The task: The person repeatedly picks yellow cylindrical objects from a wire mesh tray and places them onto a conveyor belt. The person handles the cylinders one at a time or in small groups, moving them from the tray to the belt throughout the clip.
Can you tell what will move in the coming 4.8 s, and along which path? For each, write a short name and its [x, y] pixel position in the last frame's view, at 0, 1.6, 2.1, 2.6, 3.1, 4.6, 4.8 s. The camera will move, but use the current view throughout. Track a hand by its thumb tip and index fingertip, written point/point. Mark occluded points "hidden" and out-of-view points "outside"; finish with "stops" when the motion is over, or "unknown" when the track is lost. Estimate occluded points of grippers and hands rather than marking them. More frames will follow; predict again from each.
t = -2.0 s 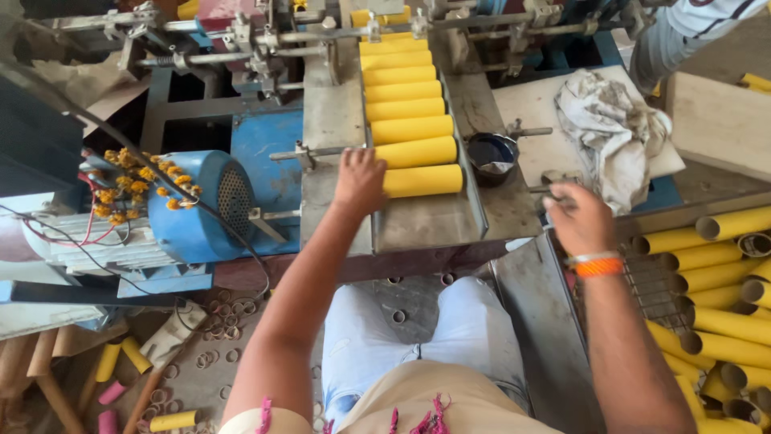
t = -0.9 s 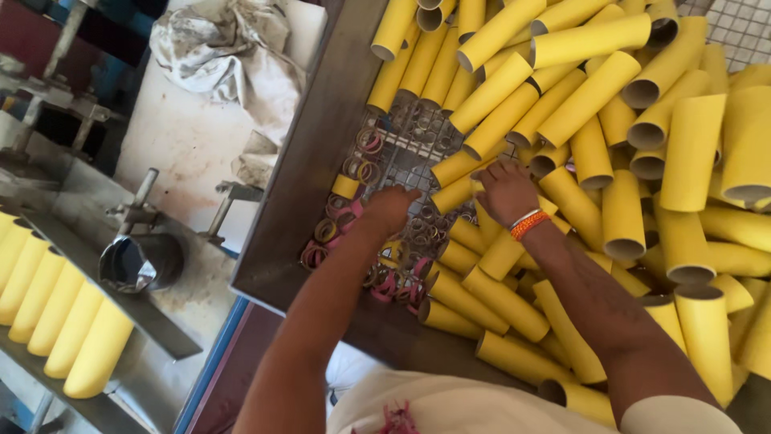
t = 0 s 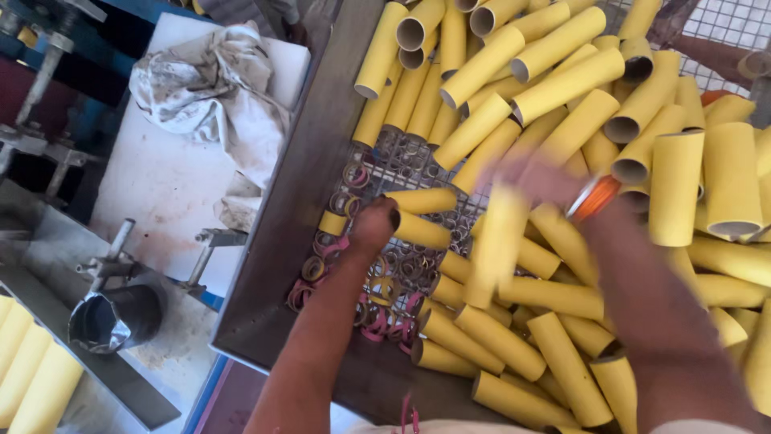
pair of yellow cardboard tubes: [420, 216] [208, 394] outside [48, 368] [3, 375] stops
pair of yellow cardboard tubes: [498, 241] [408, 205] [135, 401] [112, 404] [49, 425] stops
left hand: [391, 213]/[395, 205] outside outside outside outside [431, 282]/[442, 271] [430, 283]/[439, 279]
right hand: [490, 237]/[469, 227] [436, 176]/[426, 154] [117, 401]/[86, 376] [70, 412]/[38, 396] [72, 420]/[58, 409] [460, 245]/[461, 240] [456, 256]/[457, 252]

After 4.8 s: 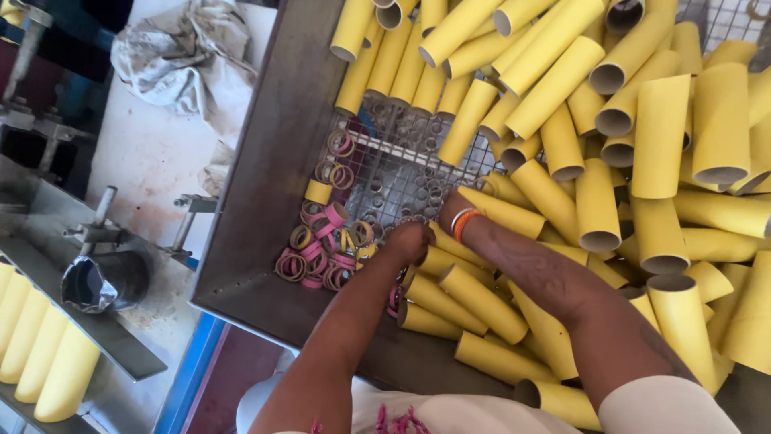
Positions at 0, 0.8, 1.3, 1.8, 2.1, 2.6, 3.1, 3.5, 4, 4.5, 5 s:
pair of yellow cardboard tubes: [458, 257] outside outside outside outside outside outside hidden hidden hidden hidden
pair of yellow cardboard tubes: [501, 217] [360, 165] [218, 292] [182, 349] [203, 353] [152, 327] [92, 405] [92, 405] [92, 405] hidden hidden
pair of yellow cardboard tubes: hidden hidden hidden hidden hidden hidden hidden hidden [468, 287] [469, 252] [434, 270]
pair of yellow cardboard tubes: hidden hidden hidden hidden hidden hidden hidden hidden [513, 258] [539, 266] [522, 248]
left hand: [423, 246]/[432, 243] [118, 429]/[91, 432] outside outside outside outside outside [382, 324]/[396, 306] [431, 288]/[442, 284] [436, 227]/[438, 224] [408, 228]/[411, 224]
right hand: [449, 222]/[451, 219] [390, 164]/[386, 150] [210, 299]/[194, 283] [143, 381]/[132, 370] [175, 371]/[165, 356] [96, 357]/[76, 343] [236, 364]/[234, 341] [551, 290]/[549, 268] [503, 290]/[502, 257] [584, 268]/[578, 256] [552, 239]/[550, 230]

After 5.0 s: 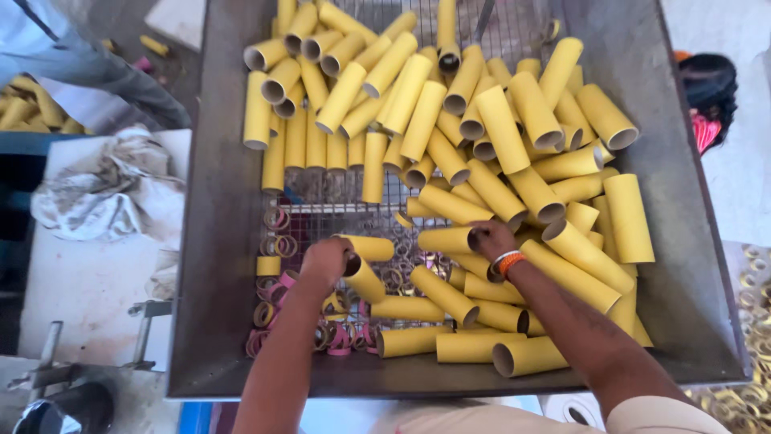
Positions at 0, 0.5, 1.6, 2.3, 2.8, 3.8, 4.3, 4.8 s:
pair of yellow cardboard tubes: [365, 264] outside outside outside outside hidden hidden hidden
pair of yellow cardboard tubes: [452, 245] [239, 315] outside outside outside hidden hidden hidden
pair of yellow cardboard tubes: hidden hidden hidden hidden hidden hidden [523, 250] [453, 240]
left hand: [347, 254]/[350, 250] outside outside outside outside [446, 368]/[451, 341] [511, 265]/[502, 249] [406, 248]/[404, 243]
right hand: [472, 228]/[467, 222] [309, 282]/[276, 289] outside outside outside [559, 256]/[565, 232] [556, 236]/[545, 218] [544, 255]/[521, 250]

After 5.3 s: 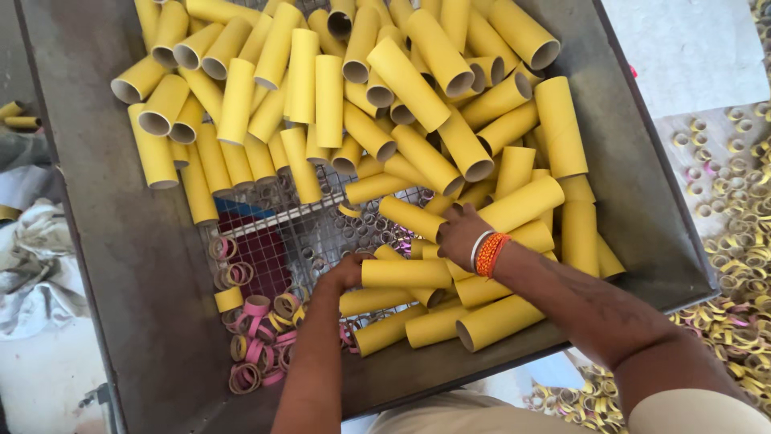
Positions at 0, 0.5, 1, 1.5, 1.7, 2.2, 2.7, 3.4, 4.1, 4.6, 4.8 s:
pair of yellow cardboard tubes: [406, 275] [403, 283] outside outside outside outside outside outside outside hidden hidden
yellow cardboard tube: [412, 218] [408, 226] [355, 251] outside outside outside outside outside outside stops
yellow cardboard tube: hidden hidden [387, 264] [222, 431] outside outside outside outside outside outside outside
left hand: [378, 272]/[381, 268] [371, 265]/[374, 259] outside outside outside outside outside outside outside outside outside
right hand: [452, 254]/[446, 256] [450, 258]/[444, 252] [420, 277]/[412, 270] [165, 433]/[169, 414] outside outside outside outside outside outside outside

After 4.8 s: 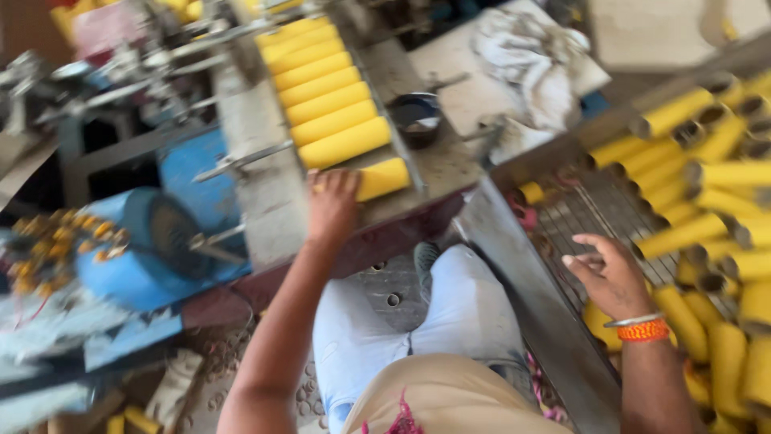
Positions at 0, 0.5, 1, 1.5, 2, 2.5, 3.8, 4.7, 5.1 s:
yellow cardboard tube: [367, 182] [341, 157] [341, 157] [341, 157] [341, 157] [341, 157] hidden hidden hidden
pair of yellow cardboard tubes: hidden hidden [681, 255] [672, 251] [658, 228] [399, 186] [348, 173] [337, 127] [337, 127]
yellow cardboard tube: hidden hidden hidden hidden hidden hidden [677, 138] [677, 138] [687, 154]
yellow cardboard tube: hidden hidden hidden hidden hidden hidden hidden [755, 138] [738, 166]
left hand: [360, 206]/[356, 170] [575, 256]/[592, 230] [549, 286]/[550, 278] [545, 281]/[553, 271] [584, 270]/[591, 209] [412, 224]/[393, 172] [351, 167]/[343, 143] [604, 249]/[613, 236] [603, 247]/[616, 233]
right hand: [567, 260]/[575, 238] [577, 327]/[578, 301] [612, 254]/[634, 239] [624, 250]/[653, 245] [689, 276]/[711, 260] [430, 209]/[428, 181] [577, 276]/[576, 264] [687, 137]/[734, 144] [711, 150]/[713, 164]

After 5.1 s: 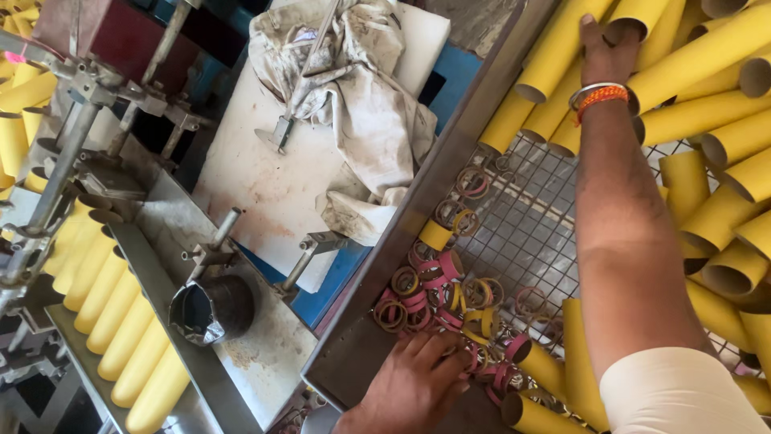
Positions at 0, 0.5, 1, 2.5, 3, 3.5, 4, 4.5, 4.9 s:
yellow cardboard tube: [560, 46] [554, 34] [475, 371] outside stops
yellow cardboard tube: [638, 14] [598, 30] [537, 262] outside outside outside stops
left hand: [460, 388]/[467, 359] [449, 388]/[452, 363] [438, 405]/[435, 360] outside/[154, 418] [185, 428]/[134, 422] outside/[137, 433] outside outside outside
right hand: [587, 21]/[606, 26] [529, 89]/[552, 77] [547, 290]/[564, 276] outside/[192, 404] [388, 363]/[385, 323] [440, 360]/[429, 335] [417, 416]/[412, 375] outside outside

